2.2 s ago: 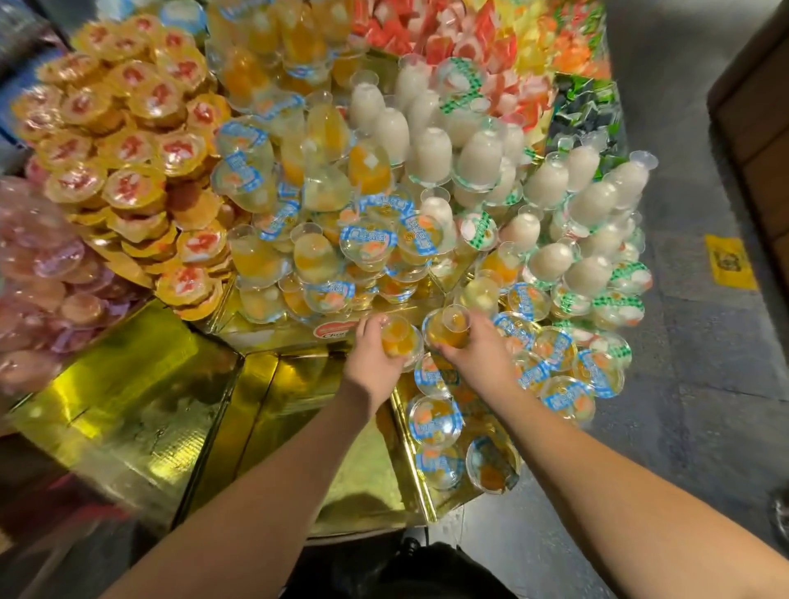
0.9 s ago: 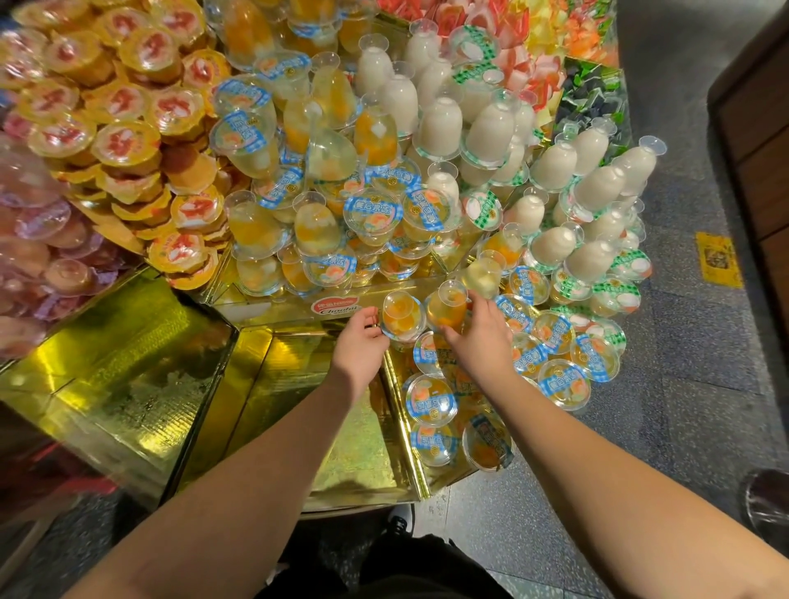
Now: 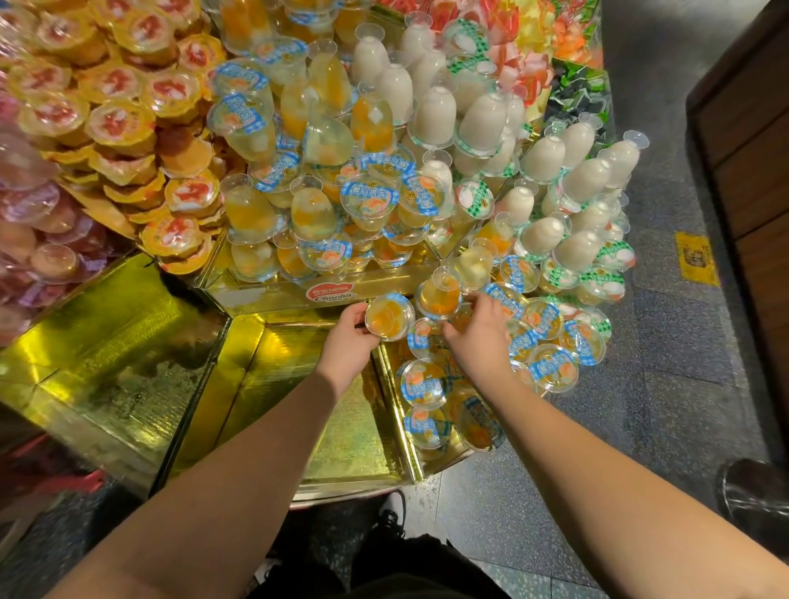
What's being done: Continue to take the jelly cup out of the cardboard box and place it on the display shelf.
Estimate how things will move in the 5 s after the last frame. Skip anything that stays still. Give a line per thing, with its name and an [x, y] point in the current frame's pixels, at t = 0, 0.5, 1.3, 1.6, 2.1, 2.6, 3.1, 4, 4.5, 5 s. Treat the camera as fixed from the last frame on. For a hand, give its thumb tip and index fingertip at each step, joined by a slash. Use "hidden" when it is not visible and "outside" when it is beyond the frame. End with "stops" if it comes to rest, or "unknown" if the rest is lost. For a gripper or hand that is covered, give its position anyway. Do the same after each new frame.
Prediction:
orange jelly cup with blue lid: [390, 316] [381, 306] [482, 313] stops
left hand: [377, 340]/[369, 307] [368, 337]/[374, 304] [381, 323]/[372, 301] [380, 314]/[373, 318] [377, 304]/[375, 310] [377, 303]/[372, 313] [375, 305]/[370, 315] [373, 313]/[368, 314] [320, 304]/[321, 306] outside
right hand: [443, 321]/[468, 297] [374, 318]/[383, 277] [476, 313]/[497, 292] [475, 308]/[496, 283] [477, 307]/[498, 286] [479, 307]/[501, 286] [474, 313]/[499, 287] [494, 335]/[516, 290] [449, 277]/[456, 251] outside

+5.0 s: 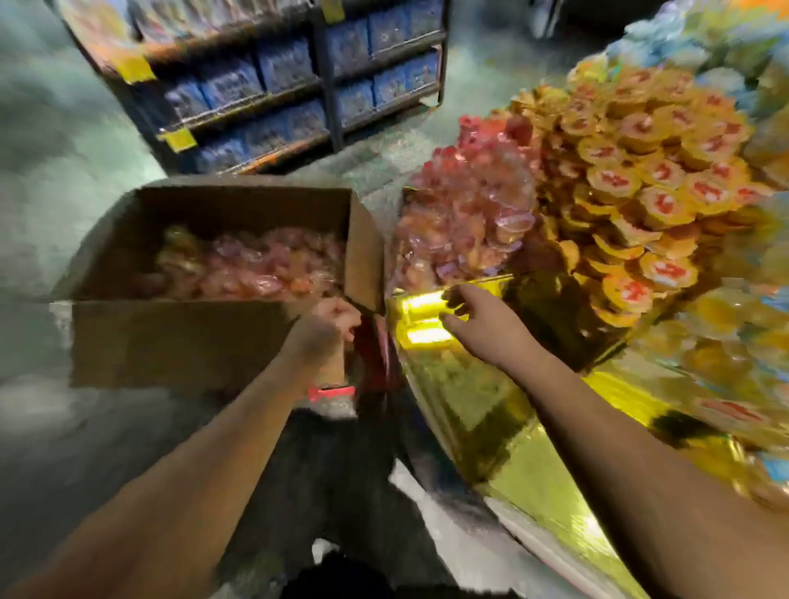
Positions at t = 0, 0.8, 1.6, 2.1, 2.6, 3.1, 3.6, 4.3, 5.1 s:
orange jelly cup with blue lid: hidden [165, 261] [165, 261] [167, 258] [147, 258] [189, 317] [466, 407] outside outside
orange jelly cup with blue lid: hidden [178, 237] [178, 237] [177, 235] [209, 237] [281, 331] [555, 473] outside outside
left hand: [352, 325]/[358, 323] [212, 253]/[214, 253] [165, 249]/[154, 252] [169, 254]/[155, 252] [145, 249]/[147, 254] [175, 311]/[202, 313] [468, 410]/[475, 394] outside outside
right hand: [442, 315]/[444, 299] [295, 235]/[298, 238] [215, 232]/[218, 227] [181, 242]/[190, 240] [201, 247]/[215, 240] [262, 364]/[288, 344] [537, 501]/[554, 488] outside outside

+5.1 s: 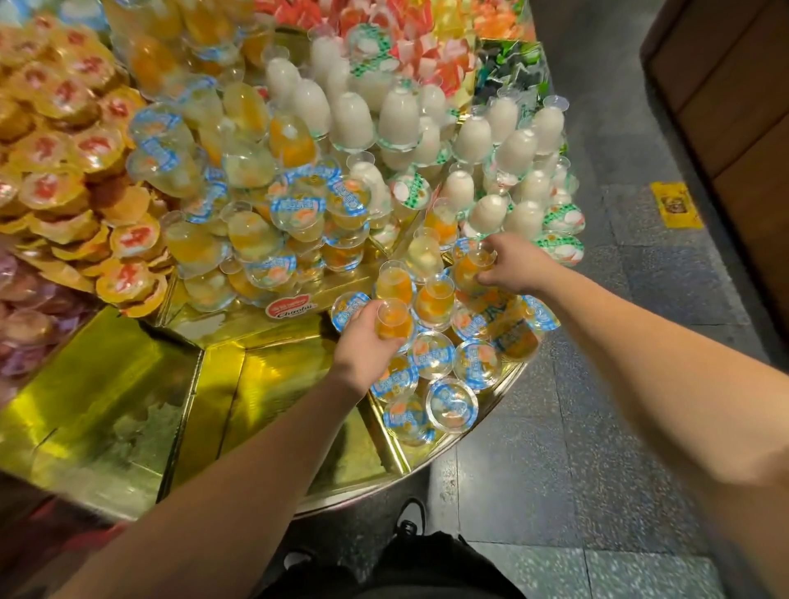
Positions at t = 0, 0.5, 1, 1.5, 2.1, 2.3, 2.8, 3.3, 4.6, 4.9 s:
left hand: [404, 339]/[394, 307] [410, 340]/[393, 302] [364, 330]/[339, 290] outside outside outside outside outside outside outside
right hand: [477, 277]/[486, 252] [471, 283]/[474, 240] [472, 225]/[478, 197] outside outside outside outside outside outside outside

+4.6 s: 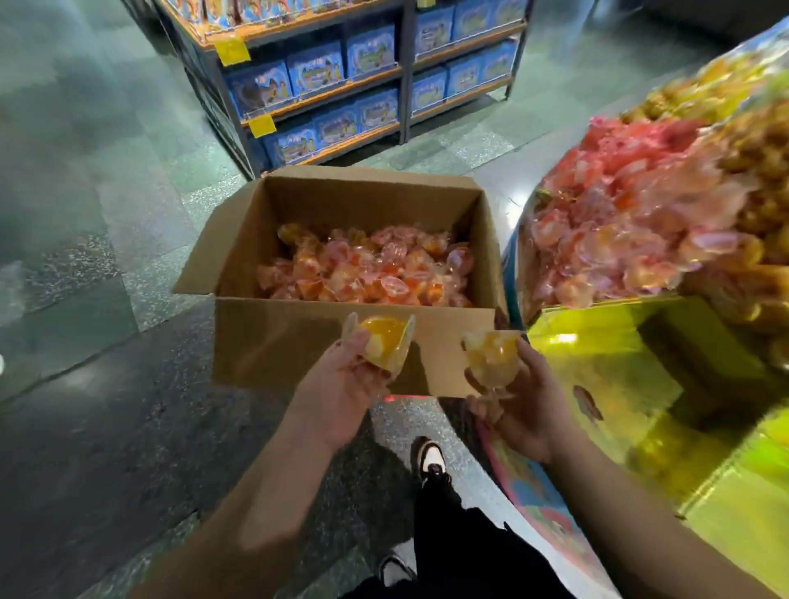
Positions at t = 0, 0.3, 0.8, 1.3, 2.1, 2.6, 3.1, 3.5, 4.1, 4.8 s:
orange jelly cup with blue lid: [382, 342] [585, 418] outside outside outside outside outside outside hidden hidden
orange jelly cup with blue lid: [491, 359] [730, 513] outside outside outside outside outside outside hidden hidden
left hand: [369, 334]/[372, 323] [552, 390]/[598, 400] outside outside outside outside outside outside outside [435, 459]/[433, 458]
right hand: [513, 344]/[464, 346] outside/[672, 476] outside outside outside outside outside outside outside [561, 414]/[536, 384]

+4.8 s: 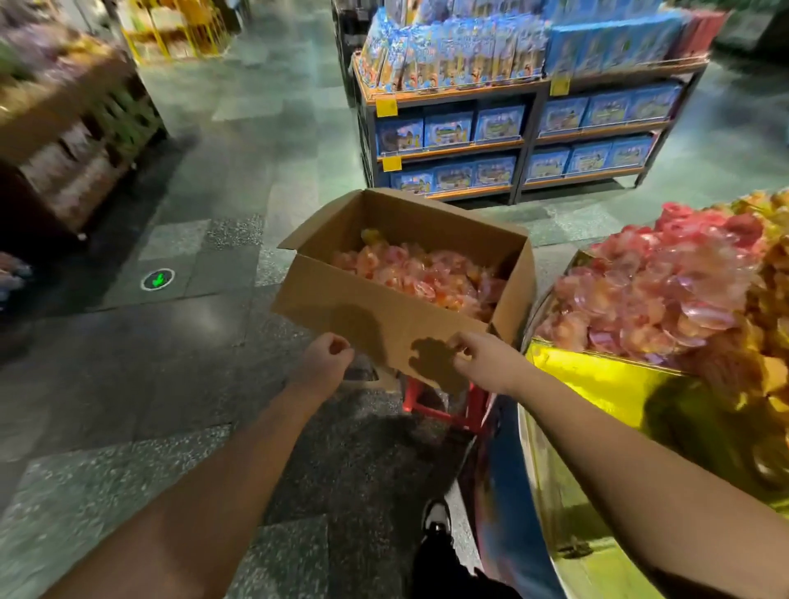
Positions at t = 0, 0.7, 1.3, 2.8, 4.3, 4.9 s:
orange jelly cup with blue lid: [371, 237] [371, 237] [373, 231] [381, 239] outside outside
orange jelly cup with blue lid: hidden hidden hidden [426, 233] outside outside
left hand: [350, 348]/[351, 349] [349, 215]/[349, 218] [369, 215]/[371, 220] [381, 216]/[383, 225] outside outside
right hand: [451, 360]/[450, 342] [430, 237]/[434, 232] [414, 236]/[428, 242] [423, 228]/[428, 237] outside outside

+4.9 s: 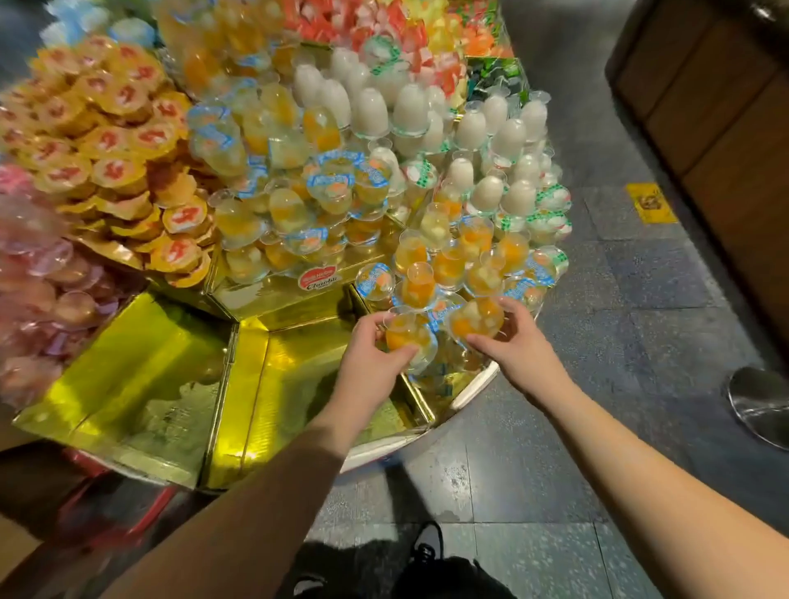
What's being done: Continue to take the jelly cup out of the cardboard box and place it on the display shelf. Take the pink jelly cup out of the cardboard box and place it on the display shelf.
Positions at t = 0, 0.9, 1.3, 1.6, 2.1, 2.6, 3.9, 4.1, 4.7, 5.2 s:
orange jelly cup with blue lid: [408, 336] [426, 322] [426, 321] [424, 323] hidden hidden hidden hidden hidden hidden
orange jelly cup with blue lid: [476, 321] [461, 301] [460, 300] [459, 302] hidden hidden hidden hidden hidden hidden
left hand: [417, 343]/[396, 312] [435, 332]/[418, 304] [434, 333]/[417, 303] [430, 337]/[409, 303] [179, 321]/[171, 305] outside outside outside outside outside
right hand: [465, 337]/[488, 299] [450, 319]/[469, 283] [462, 321]/[477, 285] [473, 321]/[484, 291] [316, 245]/[322, 228] outside outside outside outside outside

